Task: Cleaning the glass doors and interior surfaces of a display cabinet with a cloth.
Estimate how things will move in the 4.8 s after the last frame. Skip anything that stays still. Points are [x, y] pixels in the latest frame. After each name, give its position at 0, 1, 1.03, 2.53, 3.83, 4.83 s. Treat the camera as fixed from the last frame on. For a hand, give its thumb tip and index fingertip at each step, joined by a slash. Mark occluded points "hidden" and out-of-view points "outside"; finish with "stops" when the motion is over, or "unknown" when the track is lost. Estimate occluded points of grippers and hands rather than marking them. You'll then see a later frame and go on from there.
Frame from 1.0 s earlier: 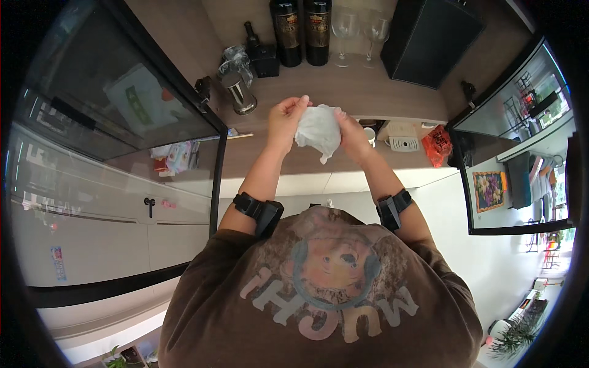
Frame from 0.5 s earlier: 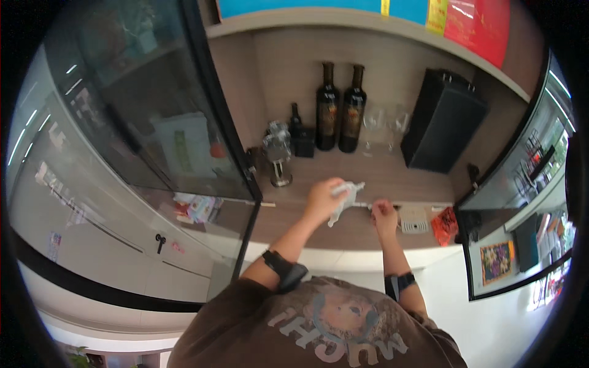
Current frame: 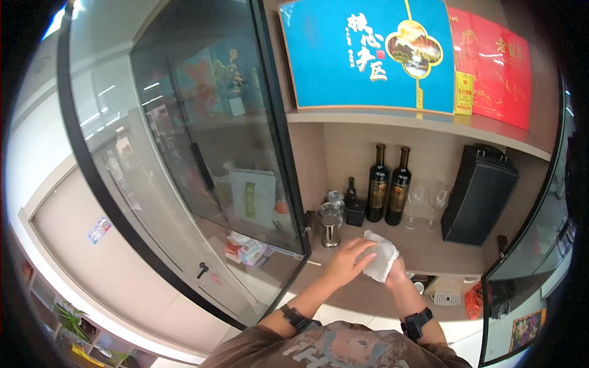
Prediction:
white cleaning cloth: [380, 255] [275, 60] [270, 54] hidden [125, 188] [279, 268]
black-framed glass cabinet door: [189, 152] [203, 148] [199, 148] [198, 123] [196, 149] [210, 233]
left hand: [374, 260]/[375, 247] [92, 161]/[108, 124] [84, 148]/[103, 112] [80, 105]/[99, 75] [74, 187]/[99, 151] [122, 245]/[126, 219]
right hand: [382, 244]/[371, 240] [254, 83]/[277, 52] [250, 72]/[273, 42] unknown

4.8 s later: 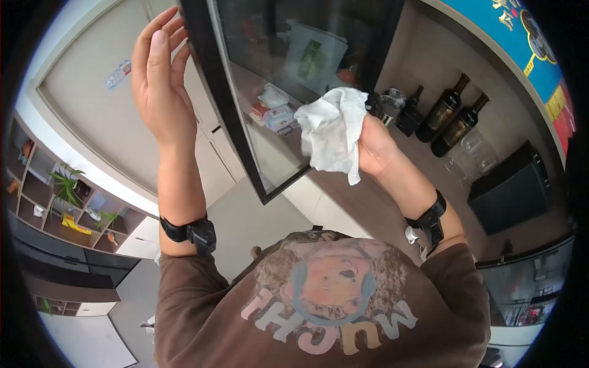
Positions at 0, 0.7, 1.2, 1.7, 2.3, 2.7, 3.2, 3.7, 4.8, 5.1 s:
white cleaning cloth: [333, 132] [364, 133] [370, 148] [379, 154] [374, 108] outside hidden hidden hidden hidden
black-framed glass cabinet door: [290, 51] [290, 51] [290, 51] [290, 51] [290, 51] [290, 51] outside outside outside outside
left hand: [148, 42]/[167, 16] [308, 109]/[325, 99] [353, 131]/[354, 126] [339, 142]/[351, 143] [347, 117]/[357, 107] [189, 90]/[151, 55] [243, 61]/[226, 45] [244, 67]/[226, 47] [244, 74]/[219, 50] [241, 73]/[218, 49]
right hand: [344, 104]/[323, 104] [388, 103]/[357, 98] [398, 113]/[370, 111] [413, 128]/[393, 135] [386, 104]/[379, 91] outside unknown

